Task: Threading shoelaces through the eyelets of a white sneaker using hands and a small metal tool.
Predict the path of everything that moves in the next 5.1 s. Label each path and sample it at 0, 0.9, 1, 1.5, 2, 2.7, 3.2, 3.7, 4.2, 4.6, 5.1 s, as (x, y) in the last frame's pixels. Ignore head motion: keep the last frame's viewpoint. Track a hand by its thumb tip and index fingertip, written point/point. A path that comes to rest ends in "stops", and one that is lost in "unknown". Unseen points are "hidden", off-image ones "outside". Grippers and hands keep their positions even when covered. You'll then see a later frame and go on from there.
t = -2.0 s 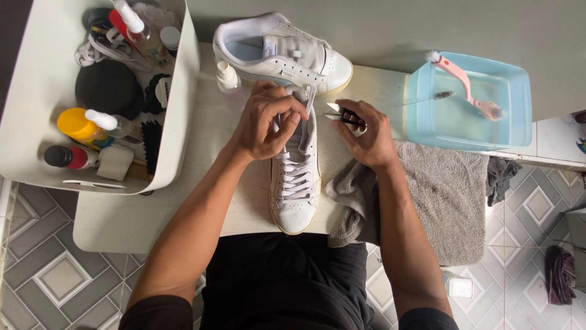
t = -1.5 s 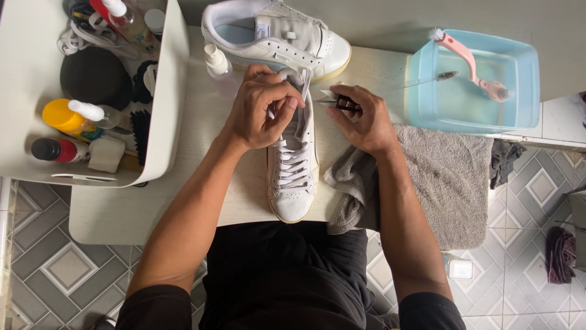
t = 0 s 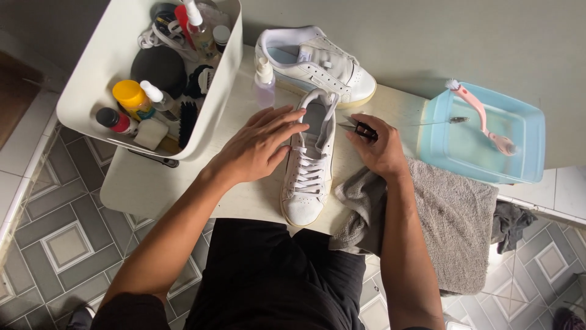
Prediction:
white sneaker with laces: (309, 159) (309, 159) (309, 159) (309, 159) (310, 159) (323, 190) (325, 189) (326, 176) (320, 180) (316, 183) (314, 185)
left hand: (287, 147)/(304, 130) (290, 194)/(291, 191) (289, 221)/(288, 224) (282, 142)/(304, 133) (302, 148)/(302, 148) (310, 160)/(322, 162) (311, 161)/(323, 165) (309, 142)/(317, 138) (294, 125)/(303, 126) (288, 130)/(293, 130) (282, 127)/(286, 139)

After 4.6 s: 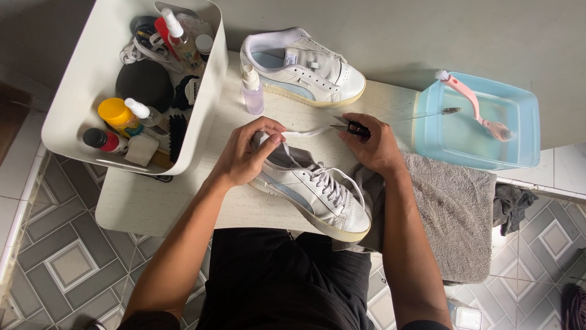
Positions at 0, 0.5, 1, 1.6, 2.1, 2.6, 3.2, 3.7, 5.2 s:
white sneaker with laces: (312, 189) (310, 190) (304, 197) (309, 206) (295, 237) (288, 231) (293, 224) (290, 224) (301, 168)
black thread snips: (353, 128) (353, 128) (354, 127) (354, 127) (353, 129) (355, 128) (295, 155) (302, 160) hidden
left hand: (279, 137)/(285, 136) (273, 134)/(279, 145) (270, 192)/(275, 141) (275, 221)/(280, 162) (271, 256)/(271, 179) (269, 225)/(272, 166) (272, 205)/(284, 165) (271, 205)/(283, 165) (256, 227)/(264, 224)
right hand: (339, 134)/(344, 116) (339, 133)/(344, 115) (341, 134)/(345, 117) (339, 133)/(346, 116) (341, 134)/(346, 117) (342, 131)/(349, 111) (275, 183)/(285, 157) (283, 164)/(282, 159) (346, 120)/(346, 115)

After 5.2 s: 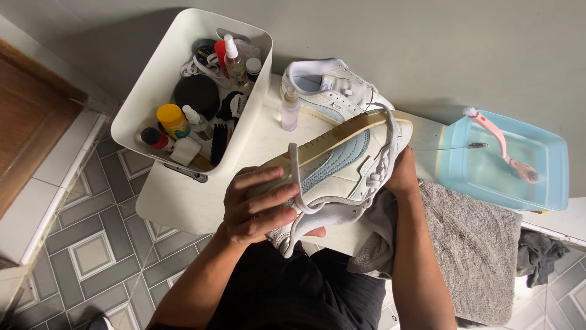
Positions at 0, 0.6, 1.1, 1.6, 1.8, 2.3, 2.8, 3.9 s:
white sneaker with laces: (341, 174) (353, 164) (350, 163) (369, 173) (370, 172) (361, 171) (351, 172) (351, 172)
black thread snips: hidden hidden (411, 148) (420, 149) (423, 147) (413, 145) hidden hidden
left hand: (293, 222)/(302, 220) (338, 215)/(291, 178) (325, 216)/(323, 217) (342, 225)/(349, 229) (340, 225)/(348, 229) (331, 220)/(340, 228) (335, 219)/(332, 221) (339, 221)/(333, 217)
right hand: (373, 144)/(373, 140) (381, 137)/(380, 138) (407, 131)/(396, 134) (414, 138)/(409, 125) (413, 138)/(410, 126) (403, 138)/(388, 141) (392, 138)/(379, 148) (387, 137)/(376, 148)

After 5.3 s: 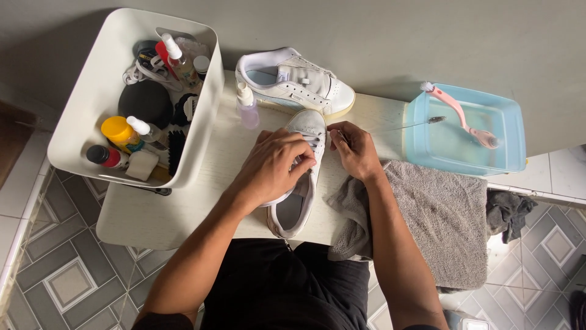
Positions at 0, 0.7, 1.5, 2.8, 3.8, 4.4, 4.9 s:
black thread snips: (340, 138) (343, 140) (346, 142) (337, 165) (356, 132) (352, 133) (350, 132)
left hand: (313, 159)/(308, 164) (307, 171)/(309, 163) (307, 179)/(311, 174) (309, 160)/(306, 164) (275, 125)/(292, 118) (287, 128)/(296, 128) (295, 134)/(298, 138)
right hand: (333, 131)/(326, 130) (332, 139)/(333, 125) (334, 150)/(332, 130) (325, 178)/(318, 162) (344, 134)/(350, 120) (340, 133)/(346, 119) (337, 134)/(343, 119)

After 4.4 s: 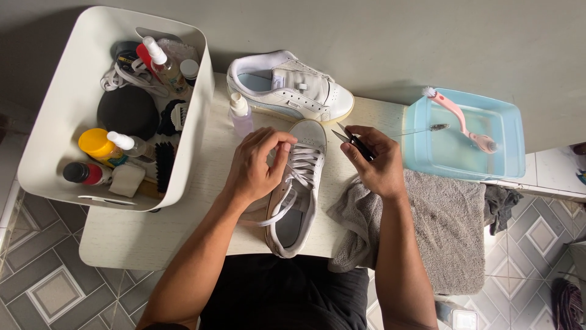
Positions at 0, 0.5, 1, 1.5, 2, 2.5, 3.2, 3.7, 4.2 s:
black thread snips: (354, 143) (352, 143) (347, 144) (347, 142) (343, 146) (342, 145) (341, 139) (338, 144) (322, 167)
left hand: (287, 142)/(296, 141) (295, 149)/(299, 152) (295, 153)/(299, 155) (274, 209)/(287, 192) (290, 156)/(296, 156) (283, 154)/(295, 155) (290, 172)/(302, 169) (288, 165)/(303, 168) (312, 175)/(318, 152)
right hand: (342, 143)/(348, 128) (338, 145)/(344, 129) (333, 147)/(338, 132) (334, 145)/(339, 130) (333, 147)/(335, 135) (331, 149)/(336, 136) (330, 146)/(339, 134) (330, 151)/(336, 137) (322, 177)/(330, 155)

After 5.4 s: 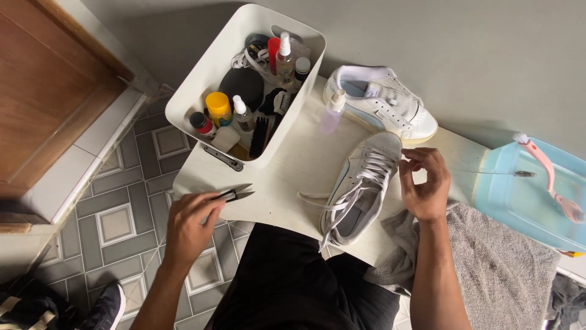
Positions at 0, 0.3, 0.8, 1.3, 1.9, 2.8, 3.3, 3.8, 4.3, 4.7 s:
white sneaker with laces: (362, 188) (362, 188) (362, 188) (362, 188) (363, 189) (375, 193) (372, 197) (371, 195) (368, 199) (368, 199)
black thread snips: (230, 194) (212, 175) stops
left hand: (222, 205)/(227, 204) (201, 179)/(207, 179) (340, 204)/(340, 196) (363, 231)/(355, 234) (385, 185)/(382, 186) (389, 183)/(401, 180) (406, 189)/(396, 187) (416, 165)/(416, 172) (398, 196)/(396, 194) (396, 195)/(386, 194)
right hand: (405, 160)/(404, 152) (407, 161)/(405, 155) (391, 189)/(390, 189) (387, 194)/(385, 187) (401, 167)/(404, 148) (401, 166)/(392, 149) (409, 170)/(396, 151) (403, 167)/(394, 154) (397, 168)/(391, 156) (404, 163)/(391, 151)

